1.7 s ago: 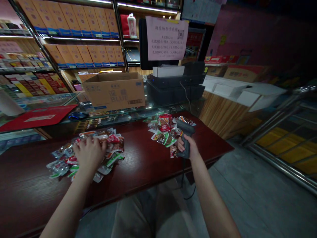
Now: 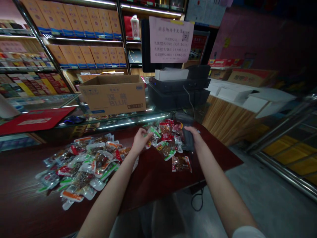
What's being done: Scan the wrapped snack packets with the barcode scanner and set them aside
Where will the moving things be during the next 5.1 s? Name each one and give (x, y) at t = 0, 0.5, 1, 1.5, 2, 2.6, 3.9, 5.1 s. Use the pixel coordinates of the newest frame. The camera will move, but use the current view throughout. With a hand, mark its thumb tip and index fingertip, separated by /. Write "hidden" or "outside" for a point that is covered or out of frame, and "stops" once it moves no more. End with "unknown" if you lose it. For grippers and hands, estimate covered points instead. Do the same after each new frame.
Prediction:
black handheld barcode scanner: (186, 127) (167, 133) (167, 136) (167, 136) (165, 137) (164, 136) (171, 133) (170, 134)
green-edged clear snack packet: (152, 134) (139, 131) (139, 132) (135, 135) (136, 131) (133, 129) (108, 145) (106, 149)
green-edged clear snack packet: hidden hidden hidden hidden hidden hidden (149, 129) (139, 131)
left hand: (152, 134)/(147, 135) (140, 132)/(136, 129) (140, 136)/(137, 127) (136, 134)/(131, 135) (133, 133)/(132, 128) (138, 132)/(130, 124) (132, 143)/(129, 139) (138, 132)/(137, 128)
right hand: (182, 128)/(180, 126) (165, 134)/(163, 135) (165, 137)/(162, 138) (165, 137)/(163, 138) (164, 139)/(161, 140) (160, 141)/(159, 140) (166, 135)/(167, 135) (166, 137)/(166, 136)

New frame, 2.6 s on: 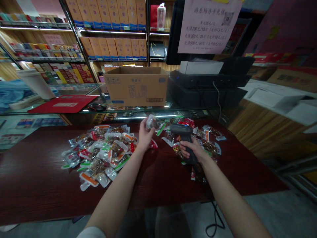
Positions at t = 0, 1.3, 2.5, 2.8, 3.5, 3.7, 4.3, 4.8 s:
black handheld barcode scanner: (185, 137) (193, 134) (192, 135) (190, 135) (188, 137) (191, 136) (200, 134) (207, 132)
green-edged clear snack packet: (151, 123) (124, 136) (123, 140) (123, 140) (123, 140) (123, 140) hidden hidden
green-edged clear snack packet: hidden (169, 126) (156, 126) (157, 126) (161, 128) (145, 126) (140, 130) (136, 133)
left hand: (155, 128)/(148, 118) (147, 138)/(144, 133) (155, 128)/(154, 123) (155, 125)/(154, 122) (157, 127)/(157, 124) (146, 128)/(143, 120) (144, 139)/(142, 136) (176, 138)/(172, 129)
right hand: (180, 142)/(178, 140) (188, 136)/(188, 135) (187, 137)/(187, 136) (186, 139)/(185, 138) (184, 141)/(182, 139) (187, 139)/(186, 137) (194, 133)/(195, 134) (202, 130)/(200, 131)

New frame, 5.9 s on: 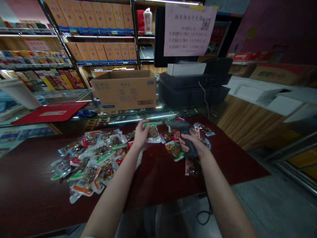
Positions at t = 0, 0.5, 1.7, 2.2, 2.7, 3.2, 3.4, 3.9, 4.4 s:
black handheld barcode scanner: (185, 133) (179, 137) (188, 132) (190, 131) (188, 132) (185, 133) (186, 133) (182, 136) (179, 139)
green-edged clear snack packet: (153, 132) (149, 134) (127, 139) stops
clear packet of brown snack: (167, 137) (167, 137) (167, 137) (163, 132) (150, 124) (154, 127) (153, 139) (146, 138) (146, 138)
left hand: (151, 126)/(149, 122) (146, 130)/(147, 126) (154, 139)/(153, 133) (159, 135)/(158, 133) (146, 127)/(150, 128) (148, 132)/(150, 128) (148, 135)/(147, 130) (145, 130)/(142, 130) (144, 129)/(140, 128)
right hand: (181, 135)/(180, 135) (175, 140)/(175, 141) (184, 133)/(183, 133) (186, 132)/(184, 131) (183, 134)/(184, 134) (182, 135)/(182, 136) (182, 136)/(181, 136) (179, 139)/(177, 138) (176, 145)/(174, 143)

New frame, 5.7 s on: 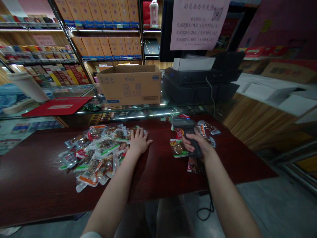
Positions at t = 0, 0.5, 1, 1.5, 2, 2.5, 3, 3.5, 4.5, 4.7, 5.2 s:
black handheld barcode scanner: (189, 132) (201, 126) (202, 124) (200, 125) (193, 130) (189, 132) (187, 133) (184, 135) (203, 128) (217, 132) (219, 135)
clear packet of brown snack: (136, 132) (128, 134) (128, 134) (128, 134) (128, 134) (128, 134) (128, 134) (128, 134) hidden hidden hidden
green-edged clear snack packet: (166, 119) (166, 119) (165, 118) (167, 125) (156, 126) (158, 125) (148, 129) (149, 127) (128, 129) (133, 129) (142, 133)
left hand: (152, 138)/(150, 132) (159, 130)/(157, 127) (170, 120)/(168, 118) (167, 129)/(164, 124) (156, 119)/(158, 120) (155, 126)/(151, 123) (144, 122)/(154, 122) (144, 124)/(152, 122) (132, 128)/(125, 127) (134, 130)/(125, 125) unknown
right hand: (186, 135)/(185, 134) (197, 125)/(194, 127) (199, 124)/(197, 126) (196, 124)/(197, 130) (189, 131)/(187, 132) (186, 134)/(185, 135) (185, 136)/(181, 135) (182, 138)/(178, 138) (199, 128)/(199, 131) (213, 131)/(211, 132) (217, 133)/(212, 134)

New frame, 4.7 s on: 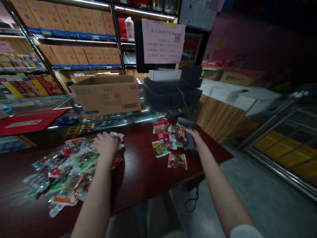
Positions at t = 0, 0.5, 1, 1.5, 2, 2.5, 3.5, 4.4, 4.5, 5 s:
black handheld barcode scanner: (188, 130) (191, 132) (189, 131) (188, 134) (163, 133) (163, 134) (167, 130) (170, 129) (170, 129) (165, 133)
green-edged clear snack packet: (115, 138) (125, 140) (125, 140) hidden hidden hidden hidden hidden hidden hidden
green-edged clear snack packet: hidden hidden (154, 121) (148, 125) (140, 131) (143, 130) (123, 138) (120, 138) stops
red snack packet: (162, 123) (162, 123) (162, 123) (162, 123) (162, 123) (162, 123) (162, 123) (148, 131) (148, 130) (137, 127)
right hand: (185, 130)/(185, 130) (189, 130)/(186, 132) (187, 131)/(187, 134) (185, 132)/(184, 135) (159, 132)/(161, 134) (158, 136)/(158, 136) (163, 133)/(166, 134) (166, 129)/(168, 131) (166, 130)/(168, 131) (162, 136)/(163, 136)

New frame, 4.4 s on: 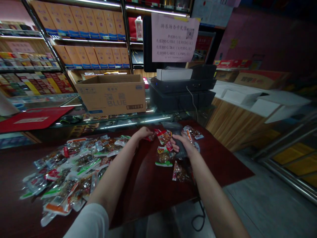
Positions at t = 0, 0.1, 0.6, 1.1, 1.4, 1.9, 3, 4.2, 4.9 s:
black handheld barcode scanner: (177, 135) (177, 135) (171, 140) (169, 141) (170, 141) (189, 138) (197, 144) (187, 164) (180, 167)
red snack packet: (153, 135) (152, 134) (139, 130) (139, 131) (140, 132) (132, 139) (130, 141) stops
green-edged snack packet with yellow label: (163, 157) (163, 157) (163, 157) (163, 157) (163, 157) (163, 157) (163, 155) (146, 144) (143, 146)
left hand: (154, 133)/(150, 132) (155, 133)/(151, 133) (143, 130)/(142, 128) (143, 130)/(143, 129) (144, 131)/(143, 130) (135, 141)/(129, 138) (163, 155)/(160, 150) (148, 135)/(154, 135) (141, 134)/(157, 136)
right hand: (172, 136)/(174, 137) (172, 136)/(175, 137) (167, 143)/(168, 143) (165, 146)/(168, 147) (166, 145)/(168, 145) (184, 138)/(183, 139) (193, 145)/(190, 146) (182, 165)/(179, 161) (176, 168)/(174, 168)

